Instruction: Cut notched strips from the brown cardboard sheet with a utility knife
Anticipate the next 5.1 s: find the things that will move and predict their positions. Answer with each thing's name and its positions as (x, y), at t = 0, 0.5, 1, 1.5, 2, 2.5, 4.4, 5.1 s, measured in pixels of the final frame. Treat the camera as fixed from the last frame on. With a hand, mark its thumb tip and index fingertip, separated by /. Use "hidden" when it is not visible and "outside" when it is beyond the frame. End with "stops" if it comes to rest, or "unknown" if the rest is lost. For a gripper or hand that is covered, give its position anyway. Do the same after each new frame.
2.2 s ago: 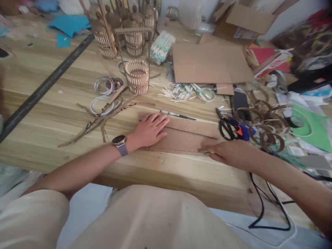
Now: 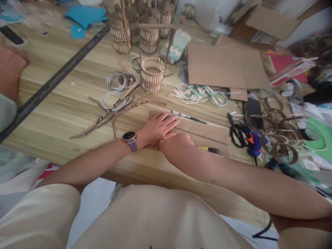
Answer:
brown cardboard sheet: (194, 140) (189, 135) (187, 141) (192, 137) (198, 142) (188, 142) (186, 137) (194, 141)
yellow and black utility knife: (205, 149) (220, 154) (196, 153) (204, 152) (213, 152) hidden (231, 155) (212, 151)
right hand: (171, 155)/(169, 151) (183, 149)/(175, 150) (200, 152)/(197, 153) (174, 146)/(172, 147) (180, 147)/(171, 146) unknown

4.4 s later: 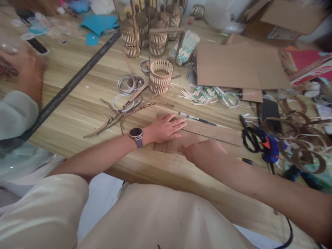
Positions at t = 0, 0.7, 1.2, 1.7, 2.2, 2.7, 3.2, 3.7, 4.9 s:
brown cardboard sheet: (194, 140) (202, 143) (199, 143) (194, 137) (200, 143) stops
yellow and black utility knife: (243, 160) (221, 154) (207, 151) (234, 157) hidden hidden hidden hidden hidden
right hand: (193, 153)/(189, 154) (168, 147)/(169, 147) (175, 150)/(168, 149) (192, 152)/(184, 152) (168, 147)/(169, 146) stops

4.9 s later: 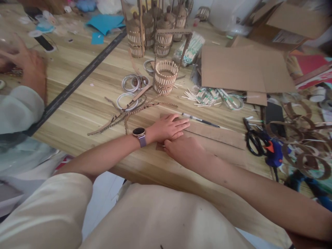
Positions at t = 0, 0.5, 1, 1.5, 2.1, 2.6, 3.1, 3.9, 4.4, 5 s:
brown cardboard sheet: (204, 145) (202, 145) (196, 143) (198, 143) (196, 143) (199, 142) (199, 145) (203, 144) (196, 144) (175, 141)
yellow and black utility knife: hidden hidden (193, 157) (219, 132) (233, 133) (233, 133) (233, 133) (233, 133) (233, 133) (230, 132)
left hand: (181, 133)/(189, 125) (182, 133)/(189, 125) (182, 133)/(189, 124) (183, 124)/(187, 121) (170, 154)/(175, 138) (170, 152)/(168, 139) (171, 139)/(167, 138) (183, 133)/(164, 134) (173, 146)/(174, 140) (179, 162)/(192, 156)
right hand: (173, 147)/(172, 147) (175, 147)/(170, 146) (202, 157)/(197, 158) (214, 134)/(214, 126) (223, 162)/(215, 152) (230, 160)/(217, 152) (248, 158)/(229, 154) (246, 150)/(233, 140) (258, 173)/(241, 163) (220, 146)/(217, 138)

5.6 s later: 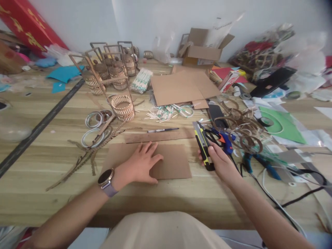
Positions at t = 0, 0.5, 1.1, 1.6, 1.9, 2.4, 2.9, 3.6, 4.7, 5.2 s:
brown cardboard sheet: (149, 160) (149, 155) (147, 152) (147, 154) (148, 154) (147, 154) (149, 154) (157, 159) (157, 159) (161, 145)
yellow and black utility knife: (203, 146) (209, 166) (213, 172) (212, 171) (210, 171) (206, 173) (206, 175) (209, 167) (193, 179) (197, 161)
left hand: (155, 184)/(160, 159) (154, 177)/(160, 148) (152, 171)/(159, 145) (154, 175)/(160, 149) (154, 174)/(161, 150) (154, 173)/(161, 151) (158, 173)/(163, 151) (164, 162)/(168, 152) (164, 162)/(169, 151) (160, 149)/(161, 135)
right hand: (207, 147)/(199, 141) (209, 165)/(205, 169) (212, 180)/(209, 165) (212, 179)/(204, 165) (211, 177)/(201, 164) (207, 178)/(199, 165) (206, 178)/(199, 165) (208, 173)/(202, 160) (194, 182)/(187, 168) (195, 165)/(191, 152)

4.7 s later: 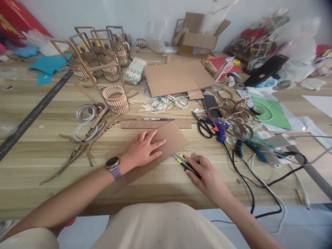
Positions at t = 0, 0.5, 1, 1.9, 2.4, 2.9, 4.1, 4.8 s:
brown cardboard sheet: (153, 149) (157, 135) (156, 136) (156, 137) (160, 134) stops
yellow and black utility knife: (188, 165) (191, 149) (190, 148) (180, 154) (182, 152) (184, 153) (170, 168) (165, 175)
left hand: (161, 152)/(165, 142) (156, 140)/(157, 126) (156, 144)/(160, 135) (154, 143)/(159, 135) (155, 140)/(157, 130) (153, 143)/(156, 132) stops
right hand: (189, 169)/(182, 156) (190, 153)/(186, 141) (190, 150)/(185, 140) (182, 158)/(176, 148) (182, 156)/(177, 145) (184, 156)/(178, 146) (173, 171)/(164, 160) (169, 180)/(158, 169)

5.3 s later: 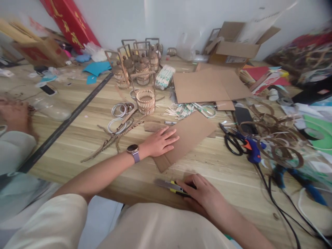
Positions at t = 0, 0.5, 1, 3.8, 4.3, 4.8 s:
brown cardboard sheet: (183, 139) (187, 139) (185, 127) (184, 133) stops
yellow and black utility knife: (178, 189) (184, 188) (187, 189) stops
thin corrugated cardboard strip: hidden (171, 167) (177, 156) hidden hidden (182, 160)
black smartphone: (245, 120) (245, 120) (245, 120) (238, 109) (228, 113) (228, 113)
left hand: (173, 148)/(178, 138) (183, 160)/(187, 131) (170, 133)/(177, 118) unknown
right hand: (188, 192)/(176, 181) (188, 191)/(181, 174) (199, 150)/(193, 147) (241, 102)/(227, 107) unknown

